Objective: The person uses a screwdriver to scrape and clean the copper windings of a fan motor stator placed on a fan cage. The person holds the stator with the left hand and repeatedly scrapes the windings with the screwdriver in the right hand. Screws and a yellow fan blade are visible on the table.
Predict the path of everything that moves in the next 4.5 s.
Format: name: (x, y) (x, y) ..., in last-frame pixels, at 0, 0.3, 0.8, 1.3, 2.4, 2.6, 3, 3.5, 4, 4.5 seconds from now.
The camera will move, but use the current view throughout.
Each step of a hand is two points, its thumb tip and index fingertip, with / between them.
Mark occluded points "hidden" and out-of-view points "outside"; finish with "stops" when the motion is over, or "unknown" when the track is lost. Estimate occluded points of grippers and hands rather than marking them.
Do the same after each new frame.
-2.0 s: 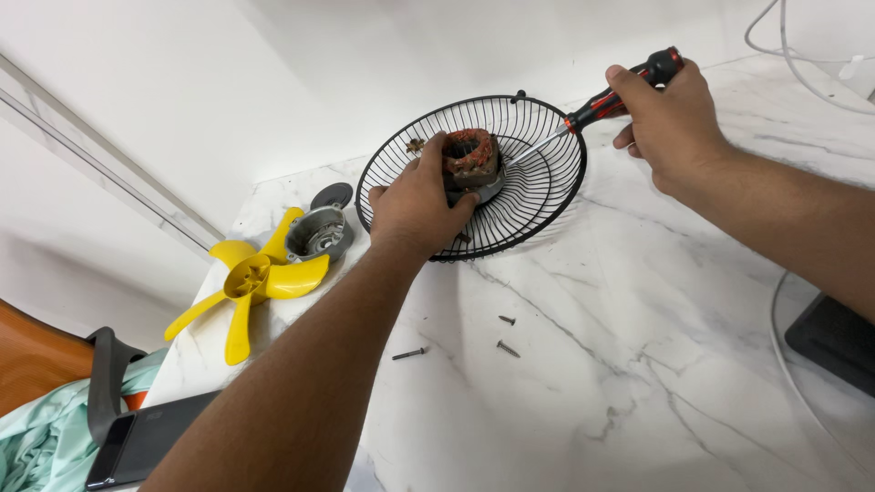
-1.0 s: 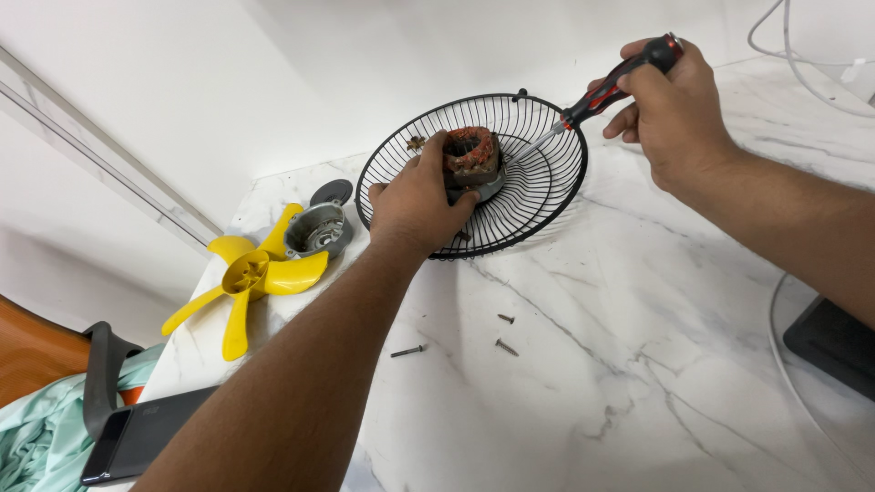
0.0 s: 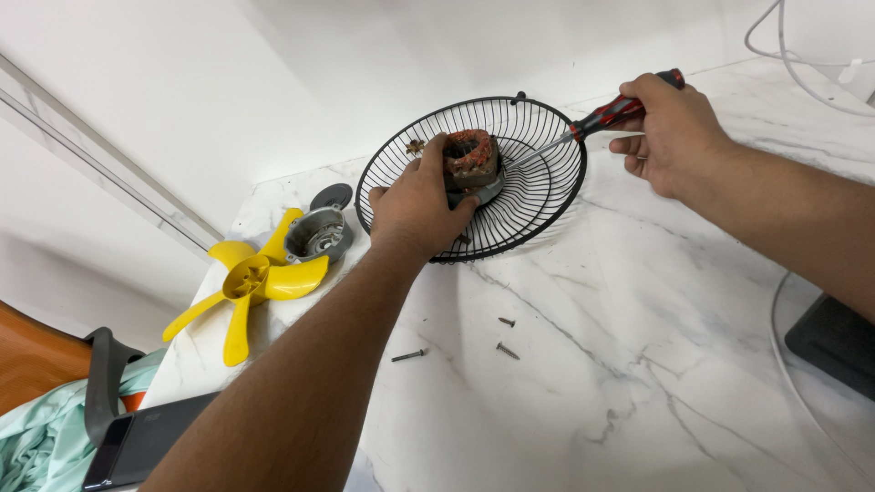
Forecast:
right hand: (627, 86)/(625, 105) (629, 88)/(625, 107) (627, 90)/(624, 107) (629, 90)/(620, 111) (632, 80)/(633, 84) (626, 80)/(634, 67) (627, 85)/(637, 61) (615, 76)/(634, 58) (617, 75)/(637, 80) (621, 79)/(641, 70)

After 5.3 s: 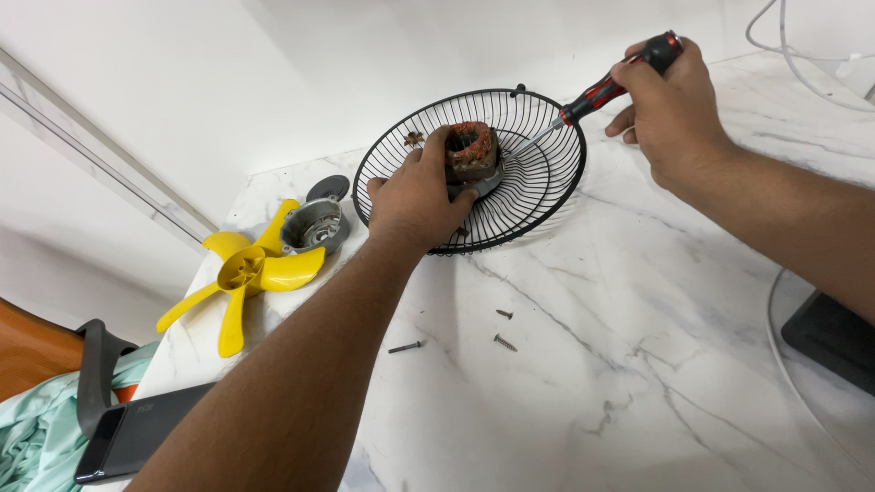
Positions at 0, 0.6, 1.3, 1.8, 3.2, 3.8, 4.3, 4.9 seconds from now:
right hand: (625, 71)/(639, 60) (613, 67)/(634, 50) (617, 65)/(630, 51) (617, 70)/(636, 75) (611, 70)/(637, 63) (617, 82)/(629, 51) (605, 78)/(621, 71) (608, 84)/(624, 67)

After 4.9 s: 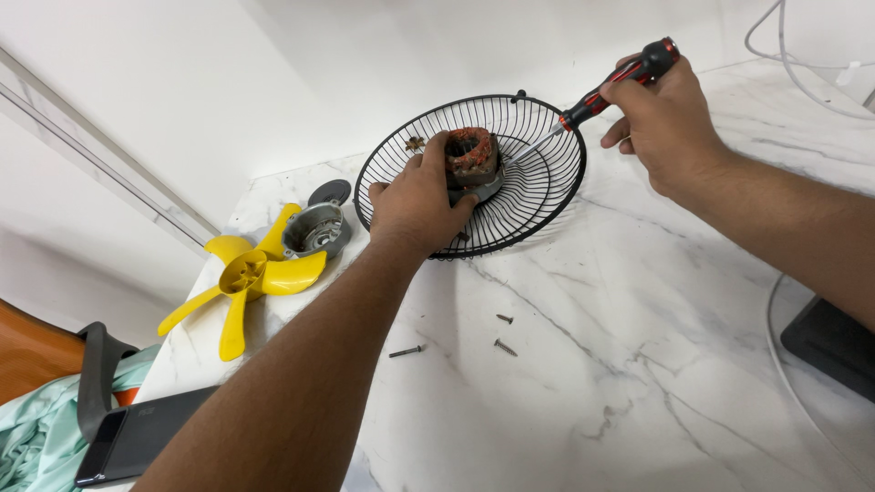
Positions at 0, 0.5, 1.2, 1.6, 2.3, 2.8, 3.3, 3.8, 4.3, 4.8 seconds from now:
red and black screwdriver: (596, 101) (593, 100) (596, 99) (590, 92) (583, 102) (584, 101) (586, 102) (586, 94) (581, 92) (579, 97)
right hand: (610, 91)/(626, 74) (603, 82)/(623, 67) (614, 84)/(632, 68) (586, 76)/(618, 61) (590, 86)/(610, 65) (592, 96)/(604, 79) (581, 87)/(602, 77) (581, 88)/(605, 71) (589, 97)/(595, 68) (587, 101)/(592, 72)

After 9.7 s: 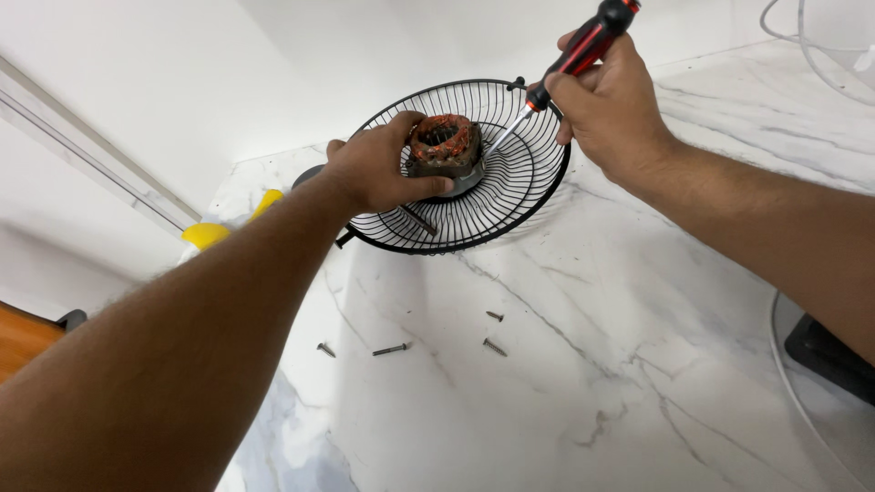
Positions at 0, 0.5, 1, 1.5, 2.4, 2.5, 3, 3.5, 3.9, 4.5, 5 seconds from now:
left hand: (444, 194)/(414, 126) (452, 186)/(412, 110) (453, 186)/(412, 124) (456, 184)/(411, 119) (455, 184)/(407, 120) (456, 184)/(408, 120) (456, 183)/(409, 118) (455, 181)/(408, 117) (456, 183)/(410, 117) (457, 183)/(409, 119) (444, 175)/(416, 115)
right hand: (562, 80)/(572, 47) (554, 63)/(580, 43) (567, 67)/(579, 37) (553, 64)/(582, 38) (567, 61)/(587, 37) (564, 65)/(582, 30) (561, 58)/(583, 49) (572, 60)/(587, 37) (572, 63)/(583, 31) (564, 62)/(587, 39) (560, 60)/(592, 35)

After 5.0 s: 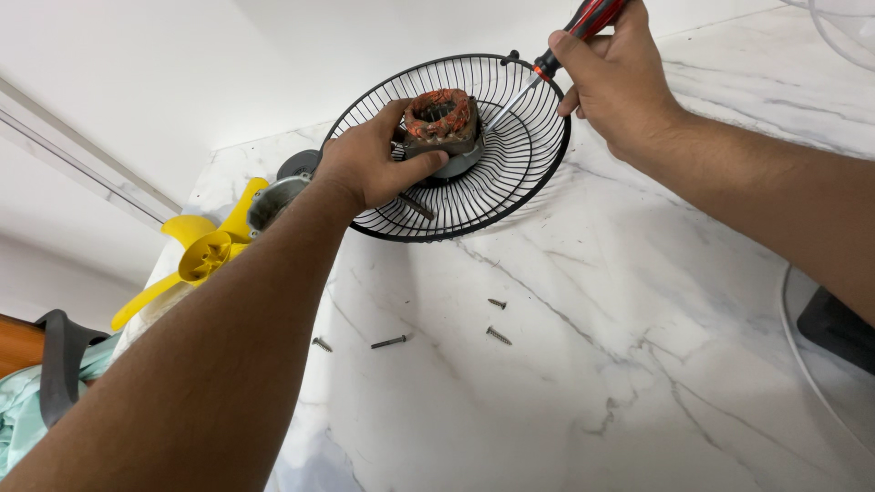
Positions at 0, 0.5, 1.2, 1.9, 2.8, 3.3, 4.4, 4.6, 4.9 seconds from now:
red and black screwdriver: (559, 52) (564, 55) (568, 53) (564, 46) (556, 57) (564, 68) (567, 69) (553, 71) (553, 70)
copper-wound fan motor stator with black wire cage: (440, 124) (441, 125) (454, 123) (448, 121) (442, 123) (424, 112) (437, 119) stops
left hand: (439, 164)/(407, 102) (444, 166)/(406, 101) (488, 137)/(444, 73) (475, 131)/(421, 70) (434, 141)/(418, 102) (417, 124)/(414, 85) (434, 163)/(422, 95) (435, 158)/(423, 93) (428, 170)/(424, 95)
right hand: (557, 39)/(589, 11) (573, 44)/(586, 10) (566, 34)/(591, 15) (565, 41)/(586, 16) (596, 36)/(586, 27) (648, 26)/(637, 57) (631, 22)/(637, 48) (615, 33)/(619, 61) (609, 26)/(614, 48)

